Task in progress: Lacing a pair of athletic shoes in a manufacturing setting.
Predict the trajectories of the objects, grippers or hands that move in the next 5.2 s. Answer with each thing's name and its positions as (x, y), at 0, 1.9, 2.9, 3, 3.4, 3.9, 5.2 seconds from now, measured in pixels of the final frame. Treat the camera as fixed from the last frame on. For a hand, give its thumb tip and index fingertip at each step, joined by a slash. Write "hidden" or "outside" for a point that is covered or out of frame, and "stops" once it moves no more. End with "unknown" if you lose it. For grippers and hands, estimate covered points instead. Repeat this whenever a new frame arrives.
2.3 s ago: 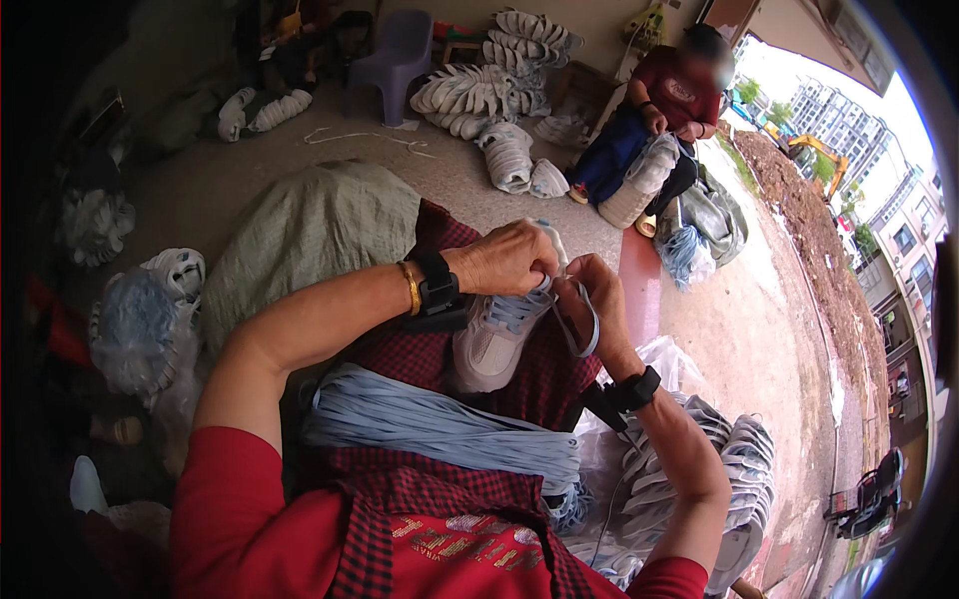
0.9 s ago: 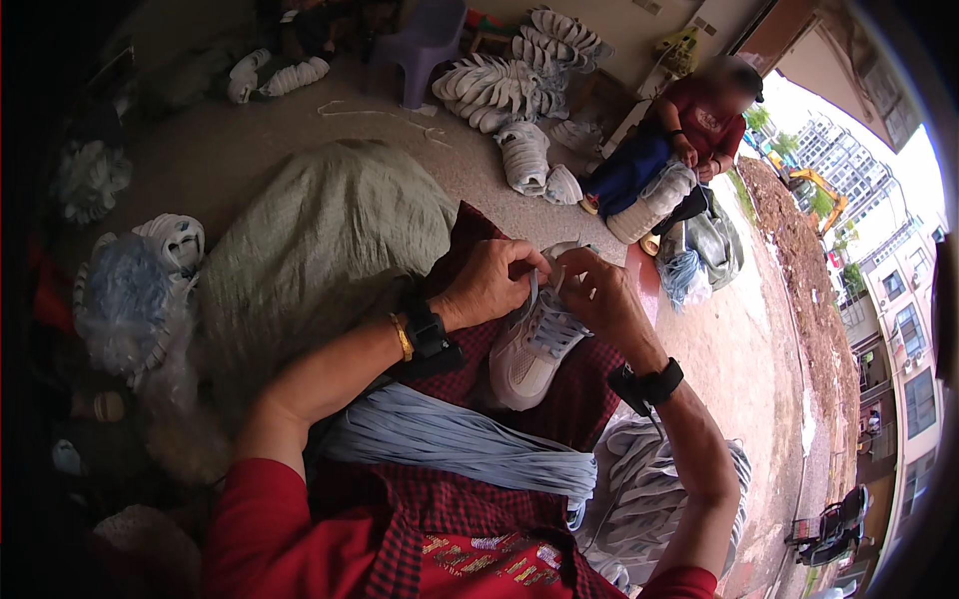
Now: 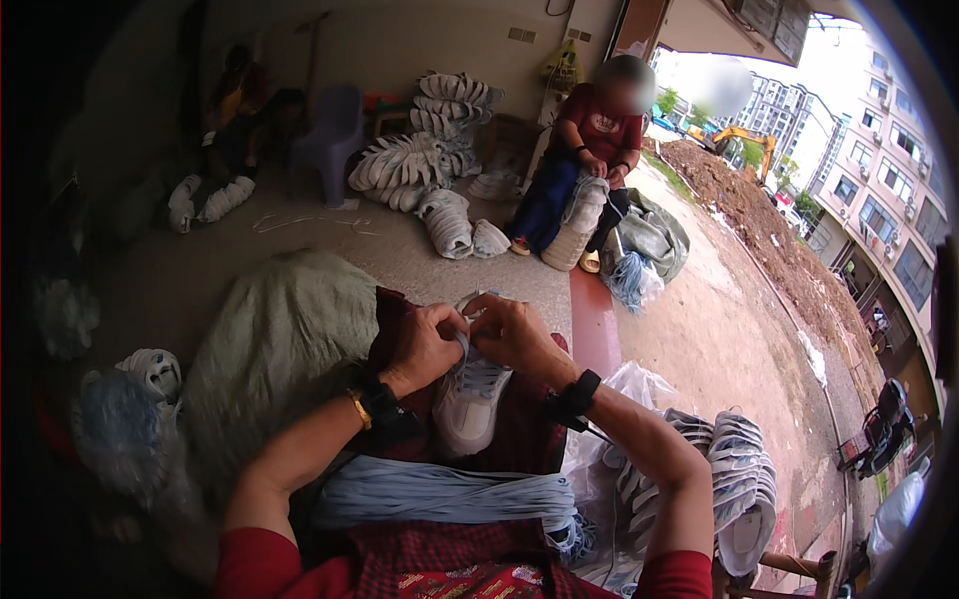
white sneaker with blue laces: (470, 389) (554, 291) (466, 382) (463, 381) (448, 382) (445, 382) (670, 302)
white sneaker with blue laces: hidden (469, 380) hidden hidden hidden hidden (628, 302)
left hand: (461, 337)/(463, 327) (411, 336)/(415, 323) (425, 279)/(428, 291) (424, 277)/(428, 290) (430, 287)/(435, 272) (438, 278)/(435, 282) (323, 194)/(362, 203)
right hand: (480, 340)/(471, 315) (582, 272)/(564, 270) (455, 334)/(469, 321) (454, 329)/(468, 316) (456, 339)/(459, 334) (469, 351)/(470, 339) (693, 320)/(668, 309)

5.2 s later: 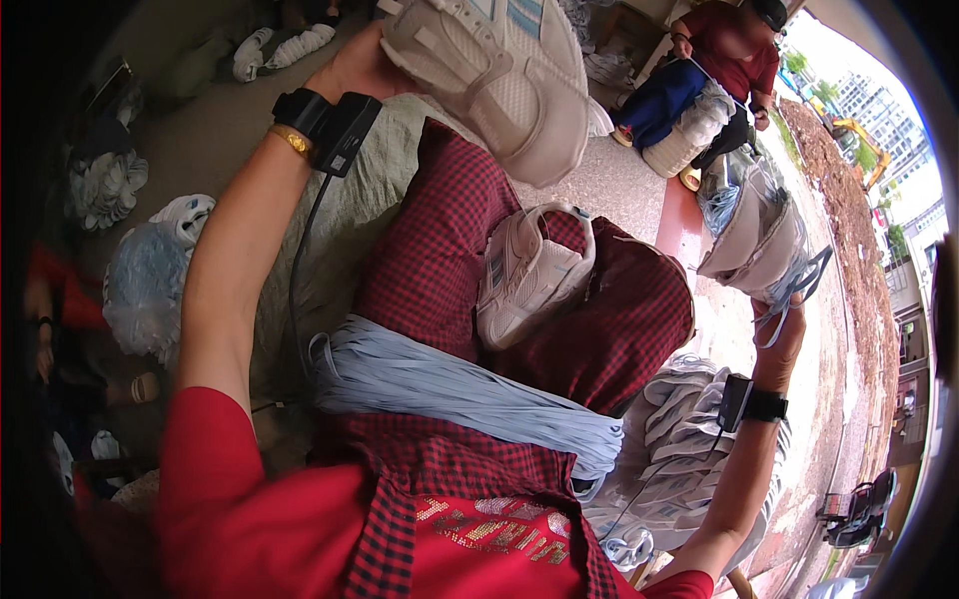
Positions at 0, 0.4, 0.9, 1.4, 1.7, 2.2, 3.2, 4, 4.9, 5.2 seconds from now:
white sneaker with blue laces: (779, 258) (773, 241) (762, 258) (725, 218) (561, 245) hidden hidden hidden hidden hidden
white sneaker with blue laces: (737, 237) (725, 230) (715, 244) (640, 204) hidden hidden hidden hidden hidden hidden
unlaced white sneaker upper: (494, 75) (550, 276) (560, 242) (397, 28) (379, 135) (513, 196) (474, 167) (472, 177) hidden hidden
unlaced white sneaker upper: (532, 274) (532, 274) (518, 180) (499, 81) (490, 204) hidden hidden hidden hidden hidden
black cable with strap: (576, 505) (576, 505) (576, 505) (576, 505) (576, 505) (576, 505) (577, 493) (657, 499) (661, 477) (653, 469)
left hand: (402, 16)/(453, 30) (572, 227)/(561, 224) (568, 195)/(591, 186) (361, 19)/(408, 5) (377, 55)/(425, 48) (534, 112)/(547, 117) (469, 80)/(478, 104) (479, 82)/(488, 102) unknown
right hand: (796, 290)/(773, 264) (791, 291)/(768, 268) (782, 311)/(766, 286) (766, 245)/(761, 224) (567, 235)/(576, 193) (659, 444)/(653, 443) (574, 497)/(566, 494) (649, 501)/(640, 483) (664, 481)/(659, 468) (657, 478)/(651, 466)

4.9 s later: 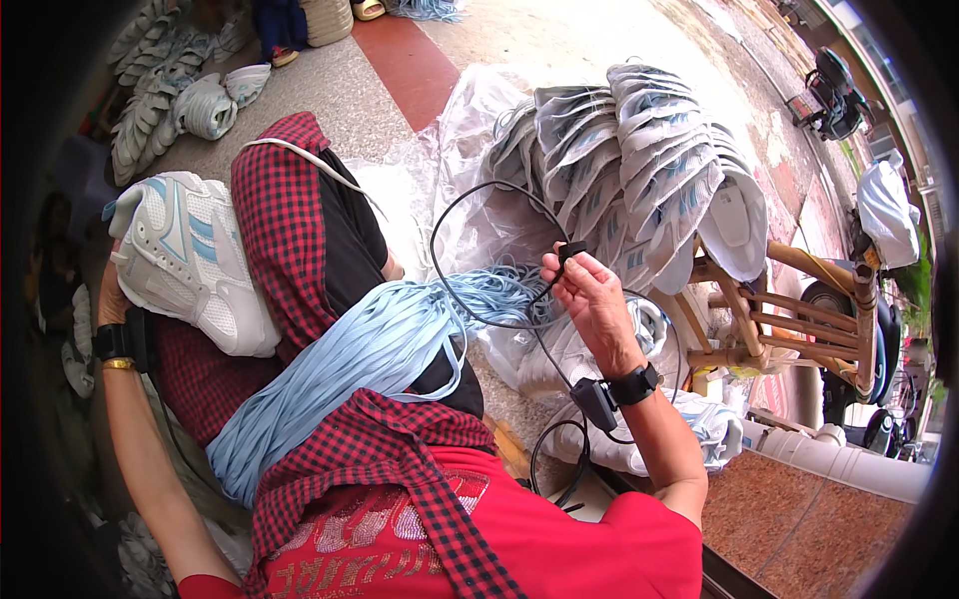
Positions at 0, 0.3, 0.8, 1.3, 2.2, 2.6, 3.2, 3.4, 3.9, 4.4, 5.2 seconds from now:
white sneaker with blue laces: hidden hidden hidden (477, 341) (477, 341) (477, 341) (477, 341) (477, 341) (495, 326) (623, 300) (639, 357)
unlaced white sneaker upper: hidden hidden (240, 238) (246, 238) (206, 249) (197, 254) (179, 264) stops
black cable with strap: (569, 255) (556, 253) (529, 277) (527, 280) (523, 287) stops
right hand: (571, 258)/(556, 250) (563, 261)/(548, 255) (588, 276)/(581, 257) (232, 213)/(178, 181) (489, 260)/(486, 258) (506, 306)/(508, 299) (353, 31)/(379, 43) (458, 204)/(477, 215) (479, 280)/(494, 261) (690, 270)/(657, 240) (677, 300)/(671, 321)

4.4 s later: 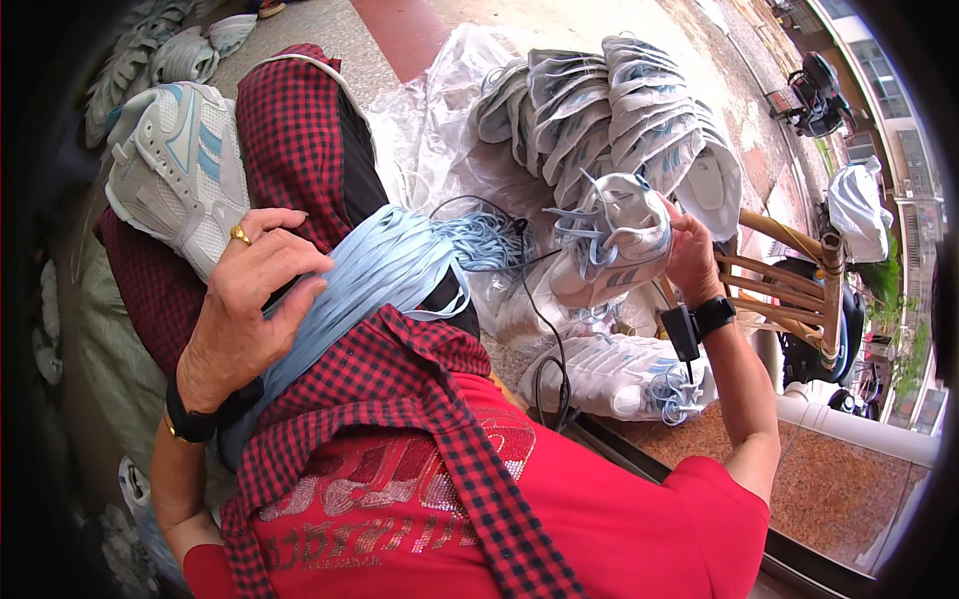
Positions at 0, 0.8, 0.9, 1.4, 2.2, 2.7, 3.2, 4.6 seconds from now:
white sneaker with blue laces: (611, 243) (618, 305) (621, 300) (611, 296) (594, 289) (606, 282) (592, 290) (603, 281)
right hand: (673, 221)/(641, 193) (654, 253)/(649, 273) (666, 252)/(649, 264) (657, 257)/(638, 269) (648, 245)/(625, 250) (651, 283)/(644, 275) (637, 284)/(629, 257) (511, 248)/(520, 247)

